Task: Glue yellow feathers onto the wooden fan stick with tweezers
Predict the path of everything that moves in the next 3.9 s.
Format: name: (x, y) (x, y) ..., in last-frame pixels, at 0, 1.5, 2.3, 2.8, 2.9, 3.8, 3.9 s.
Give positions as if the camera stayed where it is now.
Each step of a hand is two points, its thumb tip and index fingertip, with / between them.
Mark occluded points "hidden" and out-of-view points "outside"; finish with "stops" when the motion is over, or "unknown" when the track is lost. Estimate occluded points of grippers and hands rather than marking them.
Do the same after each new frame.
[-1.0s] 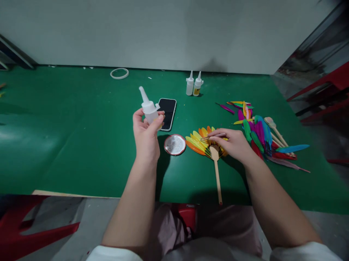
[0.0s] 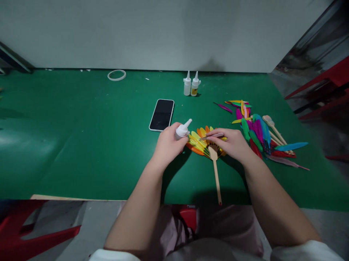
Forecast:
white glue bottle with yellow label: (182, 130) (172, 126) stops
pink metal tweezers: (213, 136) (215, 137) (215, 137) (217, 135) (220, 137) (221, 131) (220, 131)
left hand: (185, 137)/(188, 133) (178, 131)/(178, 127) stops
right hand: (209, 138)/(206, 137) (209, 135)/(212, 139) (209, 136)/(211, 138) (216, 130)/(217, 135) (216, 129)/(219, 136) (212, 133)/(224, 139) (212, 133)/(224, 140)

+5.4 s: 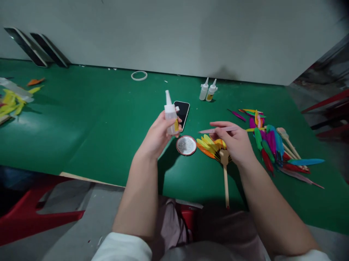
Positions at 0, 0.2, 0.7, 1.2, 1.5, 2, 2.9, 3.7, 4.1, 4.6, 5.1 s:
white glue bottle with yellow label: (171, 116) (174, 114) (161, 110) (162, 109) (161, 108) (163, 109) (170, 125) (171, 129) (175, 128) (177, 129) (180, 129)
pink metal tweezers: (218, 130) (205, 138) (205, 145) (203, 146) (203, 146) (202, 147) (237, 128) (233, 134) (228, 136) stops
left hand: (177, 119)/(180, 112) (179, 119)/(176, 112) (167, 110)/(156, 113) (168, 110)/(159, 112) (167, 109)/(158, 112) (169, 109)/(160, 112) (156, 108)/(165, 128) (156, 107)/(160, 127) (159, 108)/(164, 129) (164, 109)/(167, 131) (167, 110)/(172, 131)
right hand: (215, 129)/(211, 126) (201, 138)/(197, 137) (200, 148)/(198, 148) (199, 149)/(196, 149) (198, 149)/(196, 148) (198, 149)/(195, 149) (242, 126)/(237, 126) (237, 131)/(231, 132) (230, 134)/(225, 134) (229, 134)/(225, 134) (232, 132)/(227, 132)

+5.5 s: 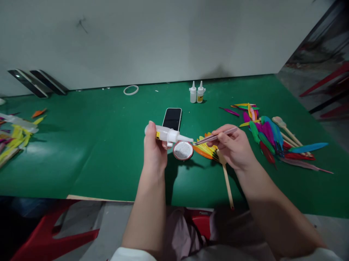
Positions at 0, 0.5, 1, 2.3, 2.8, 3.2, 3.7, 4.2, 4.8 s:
white glue bottle with yellow label: (168, 135) (156, 118) (157, 117) (162, 119) (162, 119) (163, 120) (163, 121) (176, 127) (177, 128)
pink metal tweezers: (216, 137) (232, 130) (219, 142) (216, 144) stops
left hand: (151, 120)/(162, 139) (147, 120)/(156, 119) (159, 122)/(157, 117) (167, 124)/(162, 117) (167, 124)/(161, 116) (167, 124)/(162, 117) (171, 126)/(164, 118) (189, 133)/(184, 130) (190, 133)/(185, 131)
right hand: (217, 134)/(215, 134) (228, 128)/(226, 128) (215, 144)/(212, 146) (212, 145)/(211, 147) stops

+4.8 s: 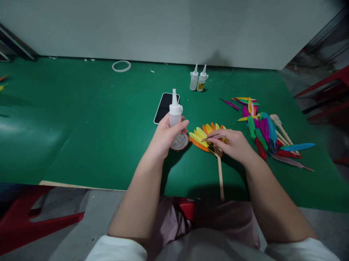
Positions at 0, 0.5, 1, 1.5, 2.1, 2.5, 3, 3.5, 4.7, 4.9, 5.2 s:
white glue bottle with yellow label: (175, 115) (174, 115) (174, 113) (167, 110) (148, 103) (142, 101) (133, 99) (134, 100) (150, 117) (158, 121) (166, 122)
pink metal tweezers: (214, 137) (215, 137) (216, 137) (218, 135) (215, 137) (200, 138) (197, 141) (197, 140) (224, 129) (233, 129) (225, 136)
left hand: (189, 122)/(184, 119) (189, 122)/(183, 120) (188, 121)/(183, 119) (183, 119)/(178, 116) (149, 103)/(152, 104) (130, 96)/(142, 105) (117, 94)/(134, 105) (119, 95)/(135, 104) (125, 95)/(146, 117) (133, 98)/(151, 118) (143, 99)/(159, 121)
right hand: (210, 140)/(208, 139) (210, 140)/(209, 140) (211, 141)/(211, 142) (211, 141)/(216, 142) (214, 132)/(211, 137) (191, 139)/(189, 136) (190, 142)/(188, 142) (189, 142)/(188, 141) (215, 128)/(215, 125) (226, 128)/(227, 125) (216, 136)/(215, 134)

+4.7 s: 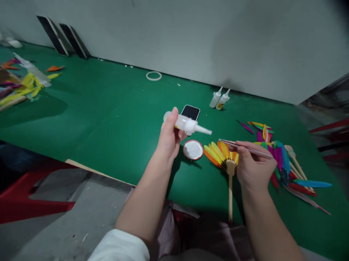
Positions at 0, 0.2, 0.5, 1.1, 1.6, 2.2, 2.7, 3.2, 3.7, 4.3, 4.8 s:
white glue bottle with yellow label: (184, 124) (189, 128) (195, 131) (197, 132) (196, 132) (197, 131) (197, 131) (197, 131) (184, 108) (189, 112) (198, 127)
pink metal tweezers: (245, 148) (256, 150) (248, 154) (249, 154) (250, 154) (250, 154) (250, 154) (250, 153) (247, 150) (227, 159) (227, 159)
left hand: (172, 104)/(179, 123) (179, 107)/(182, 125) (184, 109)/(187, 128) (184, 109)/(190, 132) (186, 111)/(188, 129) (187, 112)/(189, 133) (188, 111)/(188, 134) (186, 112)/(188, 134) (181, 108)/(183, 110) (200, 123)/(191, 115) (211, 134)/(204, 129)
right hand: (236, 145)/(237, 143) (250, 147)/(250, 145) (240, 153)/(238, 151) (240, 152)/(239, 150) (240, 153)/(243, 149) (241, 152)/(244, 149) (239, 152)/(242, 149) (240, 150)/(240, 148) (235, 149)/(235, 146) (219, 159)/(216, 158) (219, 159)/(217, 159)

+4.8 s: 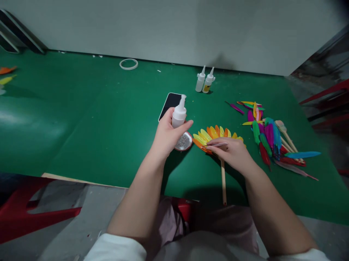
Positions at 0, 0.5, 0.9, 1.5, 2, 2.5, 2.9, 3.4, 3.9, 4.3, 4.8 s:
white glue bottle with yellow label: (179, 116) (179, 117) (181, 118) (192, 128) (201, 139) (202, 141) (202, 140) (201, 140) (201, 138) (202, 138) (204, 141)
pink metal tweezers: (216, 146) (217, 145) (217, 145) (217, 144) (219, 144) (220, 144) (220, 145) (222, 144) stops
left hand: (194, 122)/(186, 118) (194, 123)/(185, 121) (194, 125)/(187, 122) (195, 135)/(193, 133) (201, 143)/(198, 138) (201, 144)/(198, 141) (201, 144)/(199, 140) (202, 144)/(199, 139) (199, 141)/(199, 140) (200, 144)/(205, 136) (201, 147)/(206, 137)

